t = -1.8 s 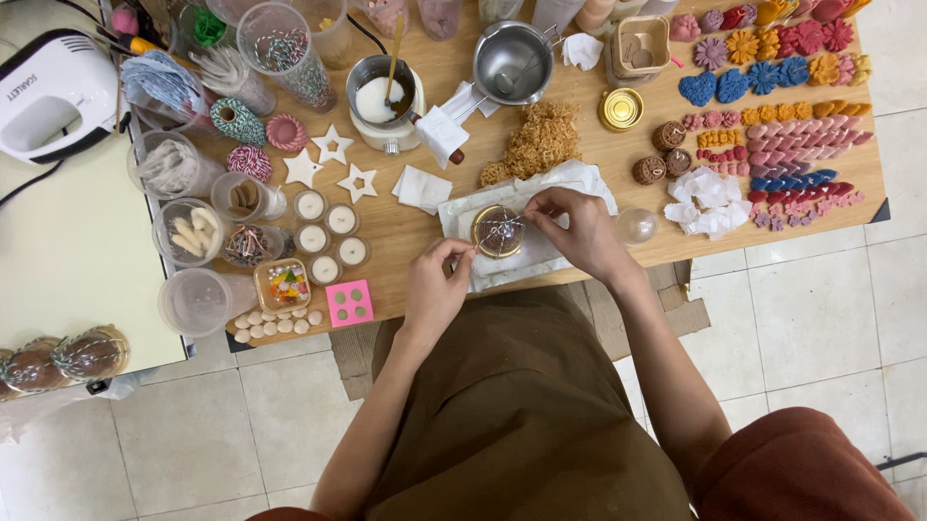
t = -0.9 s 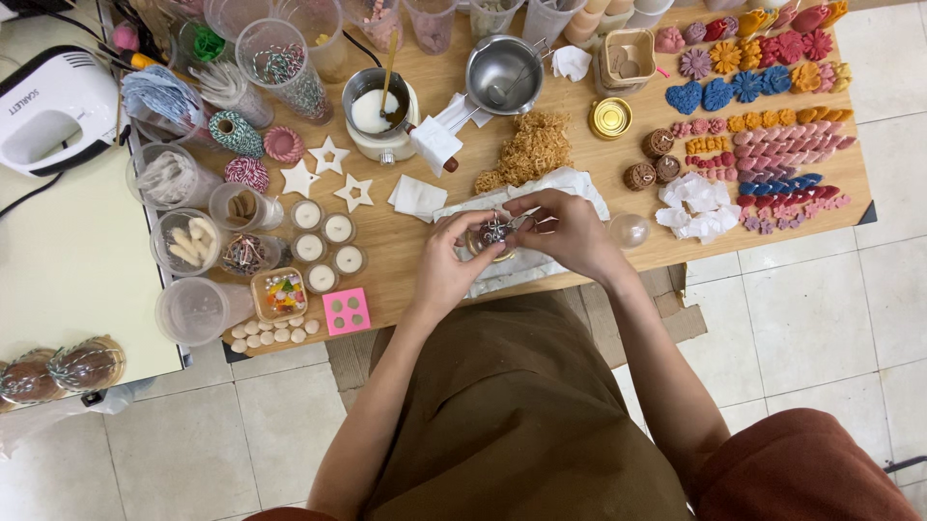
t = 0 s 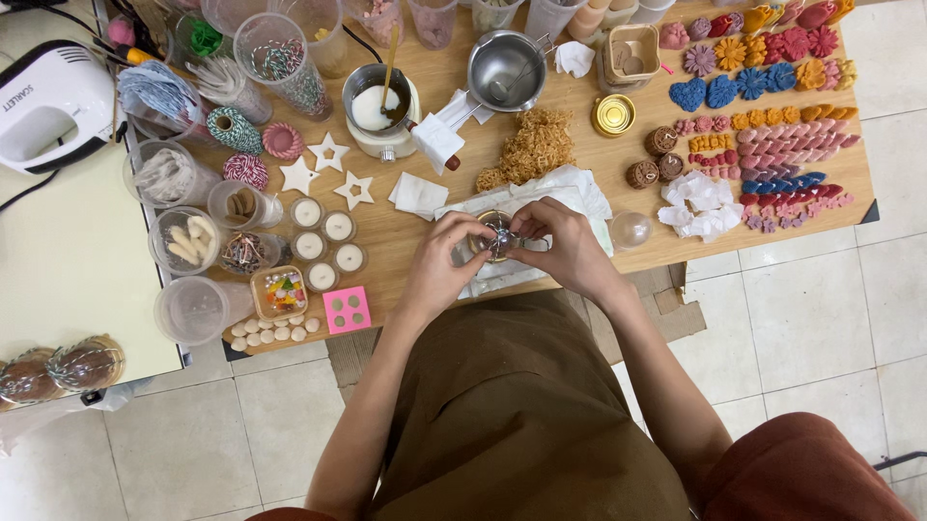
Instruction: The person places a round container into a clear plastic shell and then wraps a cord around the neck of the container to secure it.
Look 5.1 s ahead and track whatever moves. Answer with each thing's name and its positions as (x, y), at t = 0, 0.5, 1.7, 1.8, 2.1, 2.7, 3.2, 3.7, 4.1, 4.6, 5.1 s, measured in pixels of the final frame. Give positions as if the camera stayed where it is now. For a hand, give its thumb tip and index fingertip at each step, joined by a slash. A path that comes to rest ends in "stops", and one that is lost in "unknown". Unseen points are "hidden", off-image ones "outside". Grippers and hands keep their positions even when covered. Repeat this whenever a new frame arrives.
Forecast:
left hand: (490, 255)/(492, 236) (506, 239)/(473, 222) (499, 221)/(504, 206) (499, 222)/(504, 206) (496, 219)/(478, 210) (513, 237)/(512, 221) (510, 231)/(511, 224) (503, 217)/(500, 215) (507, 225)/(503, 220) (507, 229)/(501, 222) (504, 225)/(495, 214)
right hand: (511, 254)/(516, 228) (535, 244)/(537, 228) (536, 225)/(531, 208) (536, 222)/(529, 208) (534, 227)/(531, 202) (523, 221)/(517, 210) (515, 227)/(502, 211) (520, 216)/(520, 211) (523, 233)/(530, 232) (524, 234)/(532, 229) (511, 243)/(501, 209)

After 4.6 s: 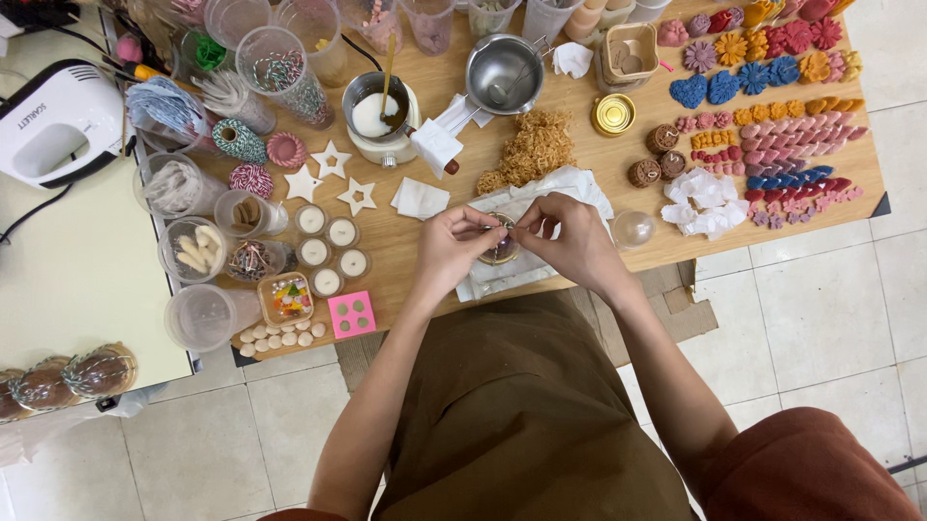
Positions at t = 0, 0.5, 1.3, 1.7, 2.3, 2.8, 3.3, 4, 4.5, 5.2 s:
green and white twine cord: (505, 230) (493, 228) (496, 225) (502, 224) (497, 231) (497, 234) (493, 228) (493, 232) (492, 239) (490, 241)
left hand: (502, 233)/(496, 226) (498, 229)/(488, 218) (495, 230)/(490, 229) (494, 232)/(495, 216) (478, 244)/(478, 236) (472, 256)/(469, 249) (501, 237)/(480, 218) (502, 234)/(491, 228) (493, 267)/(482, 232) (493, 266)/(462, 246)
right hand: (517, 237)/(525, 232) (504, 246)/(492, 213) (503, 224)/(497, 213) (511, 225)/(508, 218) (518, 222)/(516, 219) (525, 222)/(529, 217) (506, 217)/(505, 210) (512, 206)/(509, 201) (503, 267)/(504, 225) (509, 236)/(507, 218)

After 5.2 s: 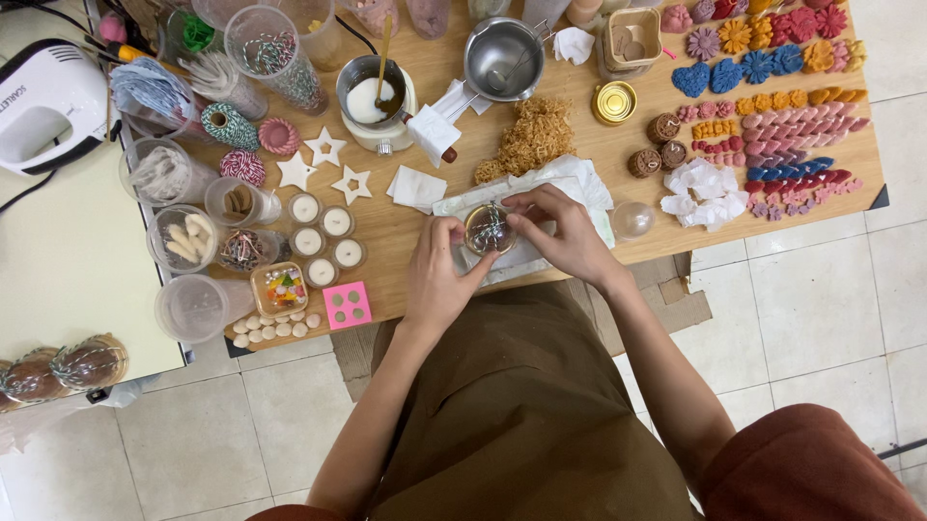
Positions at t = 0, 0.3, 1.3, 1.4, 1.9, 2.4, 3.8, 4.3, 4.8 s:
left hand: (494, 253)/(462, 232) (493, 249)/(475, 245) (492, 258)/(482, 255) (491, 258)/(481, 255) (481, 261)/(468, 245) (505, 254)/(476, 248) (481, 251)/(478, 251) (489, 254)/(476, 256) (492, 256)/(481, 217)
right hand: (511, 222)/(508, 204) (501, 214)/(499, 202) (511, 215)/(510, 206) (512, 213)/(510, 202) (510, 208)/(522, 207) (520, 203)/(513, 196) (502, 202)/(500, 200) (509, 203)/(508, 191) (499, 254)/(503, 211)

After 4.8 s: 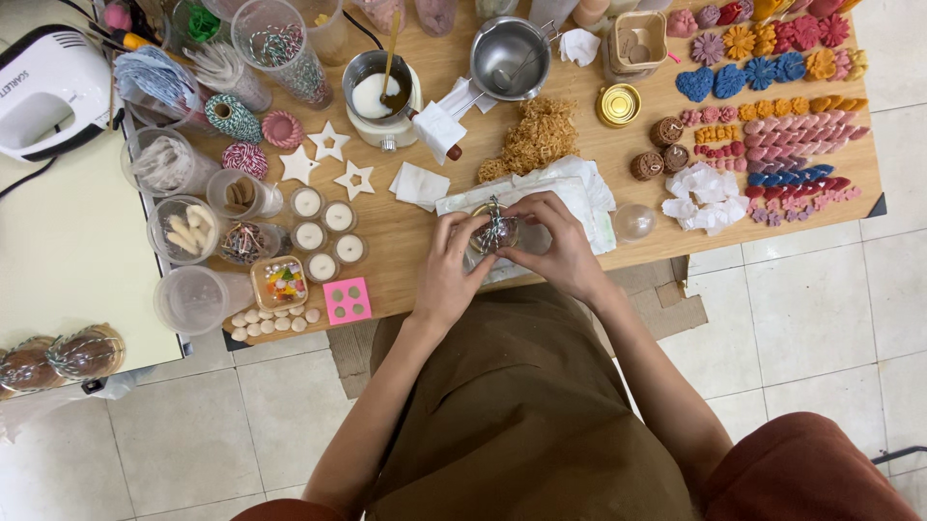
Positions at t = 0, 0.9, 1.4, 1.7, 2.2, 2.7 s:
green and white twine cord: (494, 226) (506, 234) stops
left hand: (495, 257)/(484, 217) (493, 271)/(479, 218) (499, 231)/(508, 217) (501, 227)/(506, 218) (494, 234)/(494, 198) (510, 274)/(478, 192)
right hand: (502, 255)/(508, 212) (512, 253)/(522, 207) (524, 246)/(534, 215) (526, 240)/(534, 215) (529, 253)/(535, 222) (523, 270)/(532, 207)

